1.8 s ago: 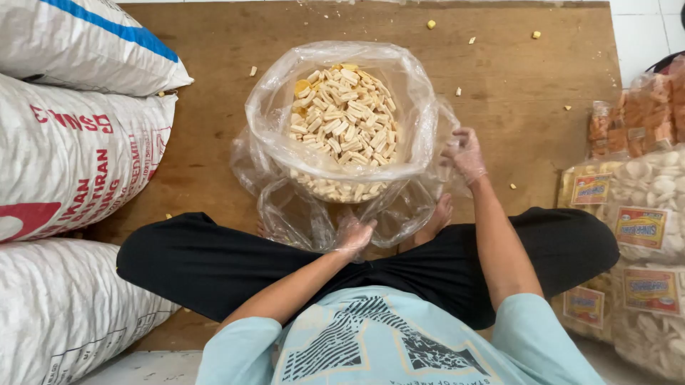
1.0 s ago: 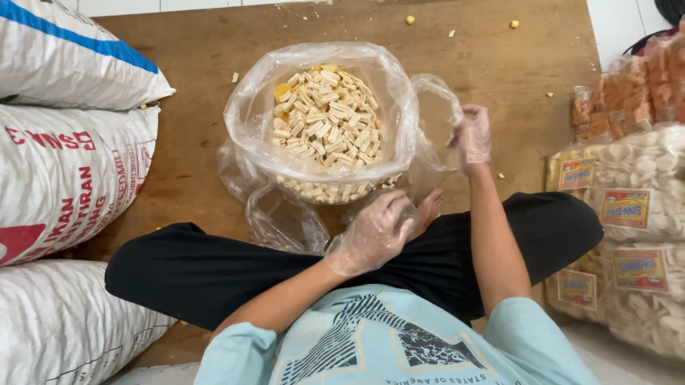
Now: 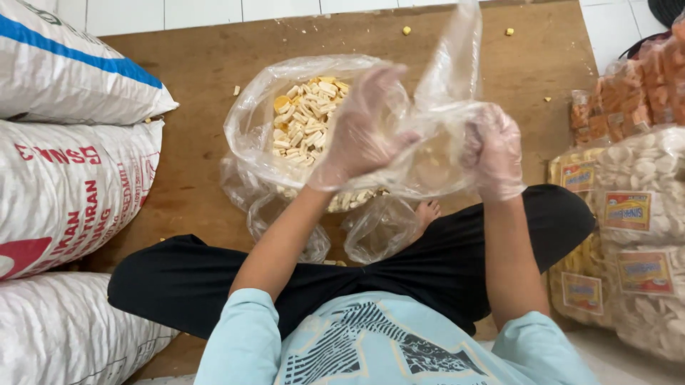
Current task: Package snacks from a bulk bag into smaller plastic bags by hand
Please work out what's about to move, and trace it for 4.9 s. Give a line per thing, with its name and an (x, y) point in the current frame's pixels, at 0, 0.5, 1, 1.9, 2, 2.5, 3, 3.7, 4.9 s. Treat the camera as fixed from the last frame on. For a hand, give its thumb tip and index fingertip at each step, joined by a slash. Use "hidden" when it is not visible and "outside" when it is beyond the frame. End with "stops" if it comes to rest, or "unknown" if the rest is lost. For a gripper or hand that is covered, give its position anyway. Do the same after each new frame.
small clear plastic bag: (441, 112) (423, 115) (422, 116) (436, 109) (451, 105) (437, 73) (439, 66) (420, 114) (471, 99)
left hand: (425, 130)/(399, 67) (384, 98)/(387, 87) (397, 111)/(387, 72) (415, 105)/(401, 89) (433, 113)/(411, 104) (407, 114)/(408, 119) (390, 102)/(376, 96) (360, 84)/(364, 64) (417, 93)/(394, 42)
right hand: (477, 110)/(487, 136) (452, 122)/(463, 118) (478, 119)/(477, 113) (465, 154)/(472, 142) (422, 148)/(417, 140) (439, 120)/(435, 122) (413, 126)/(429, 138) (420, 170)/(431, 157) (516, 83)/(518, 92)

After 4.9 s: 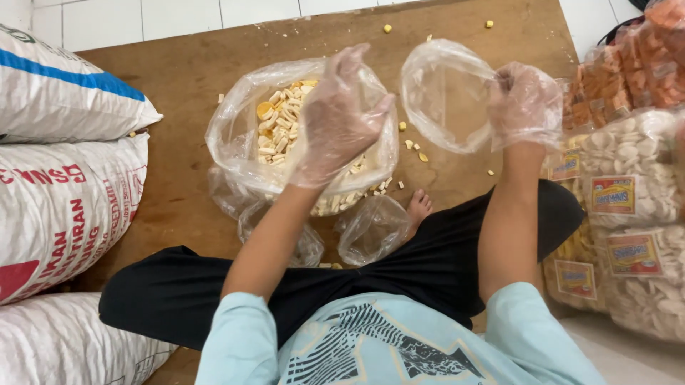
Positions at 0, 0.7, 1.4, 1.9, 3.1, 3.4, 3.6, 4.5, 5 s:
small clear plastic bag: (449, 96) (413, 153) (405, 158) (407, 163) (409, 159) (410, 160) (410, 161) (408, 146) (408, 146)
left hand: (393, 95)/(365, 46) (234, 183)/(222, 181) (210, 191)/(194, 184) (215, 189)/(201, 184) (214, 188)/(200, 182) (214, 190)/(201, 184) (214, 190)/(202, 185) (205, 188)/(190, 183) (246, 173)/(237, 165)
right hand: (492, 78)/(494, 87) (425, 143)/(426, 143) (414, 146)/(419, 146) (410, 148)/(420, 145) (410, 145)/(422, 146) (408, 141)/(422, 143) (406, 140)/(423, 140) (316, 157)/(305, 119) (316, 157)/(316, 146)

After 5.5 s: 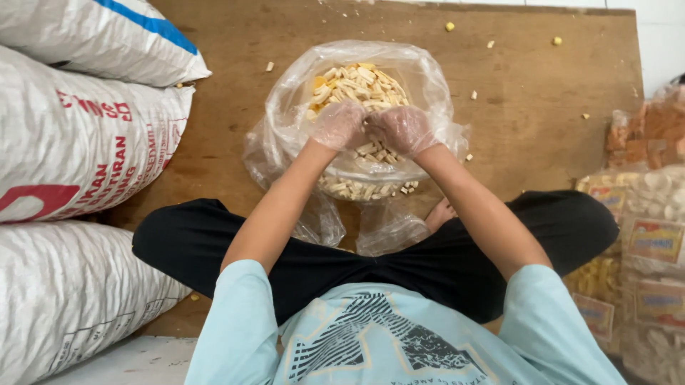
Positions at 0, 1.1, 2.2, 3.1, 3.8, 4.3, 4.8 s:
small clear plastic bag: (455, 144) (455, 144) (461, 150) (466, 132) (458, 163) (462, 162) (474, 165)
left hand: (359, 129)/(357, 126) (478, 93)/(476, 97) (457, 66)/(456, 74) (298, 139)/(295, 134) (292, 147)/(289, 144) (353, 188)/(347, 176) (350, 186)/(347, 173)
right hand: (371, 127)/(372, 124) (479, 109)/(482, 110) (450, 134)/(462, 140) (471, 147)/(473, 143) (468, 161)/(468, 162) (457, 150)/(472, 143) (454, 135)/(480, 125)

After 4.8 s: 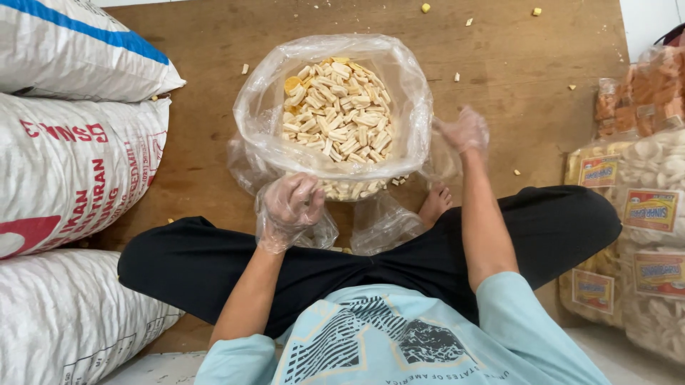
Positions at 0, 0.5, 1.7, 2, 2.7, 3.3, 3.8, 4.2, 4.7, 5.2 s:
handful of pale snack sticks: hidden hidden (413, 108) (459, 109) (440, 153) hidden hidden hidden hidden hidden
left hand: (321, 191)/(316, 178) (321, 126)/(323, 122) (394, 118)/(390, 112) (449, 106)/(438, 104) (445, 90)/(459, 84) (353, 147)/(348, 132) (348, 162)/(346, 149) (339, 162)/(342, 162) (346, 162)/(349, 153) (340, 152)/(345, 146)
right hand: (430, 124)/(455, 111) (365, 124)/(363, 111) (417, 120)/(419, 111) (464, 113)/(464, 103) (472, 109)/(477, 100) (365, 142)/(367, 127) (363, 160)/(367, 148) (362, 151)/(358, 145) (358, 148)/(351, 138) (358, 145)/(351, 137)

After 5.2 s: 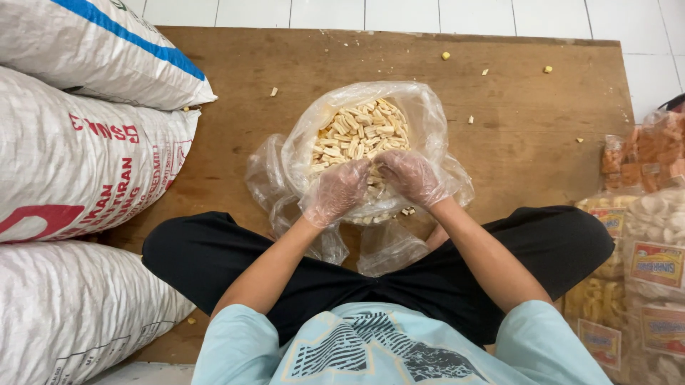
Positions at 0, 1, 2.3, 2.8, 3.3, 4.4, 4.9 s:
handful of pale snack sticks: (374, 166) (380, 166) (459, 182) hidden hidden hidden hidden
handful of pale snack sticks: hidden hidden hidden hidden hidden (371, 159) (385, 164)
left hand: (362, 174)/(368, 169) (378, 168)/(379, 157) (448, 135)/(451, 129) (358, 168)/(361, 159) (354, 174)/(353, 172) (366, 168)/(369, 155) (370, 169)/(371, 159)
right hand: (379, 169)/(373, 161) (389, 169)/(388, 161) (488, 142)/(490, 133) (388, 166)/(387, 147) (383, 170)/(384, 164) (376, 160)/(372, 153) (386, 158)/(386, 150)

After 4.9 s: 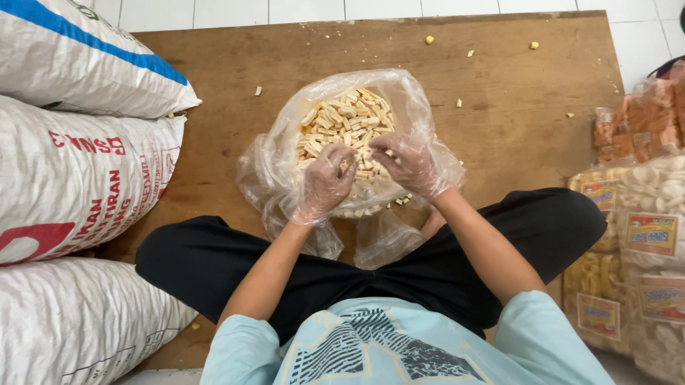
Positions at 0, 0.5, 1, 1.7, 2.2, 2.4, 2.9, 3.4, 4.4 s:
handful of pale snack sticks: (369, 158) (409, 139) (457, 130) (436, 169) hidden hidden hidden hidden hidden
left hand: (354, 165)/(355, 154) (409, 147)/(405, 140) (456, 133)/(449, 132) (446, 133)/(444, 129) (351, 166)/(350, 151) (344, 185)/(344, 169) (343, 176)/(341, 172) (342, 175)/(336, 170) (336, 182)/(337, 170)
right hand: (369, 153)/(368, 144) (431, 138)/(431, 129) (465, 133)/(465, 127) (469, 131)/(469, 125) (381, 154)/(377, 146) (365, 171)/(358, 157) (364, 173)/(349, 154) (365, 171)/(355, 155) (364, 173)/(364, 166)

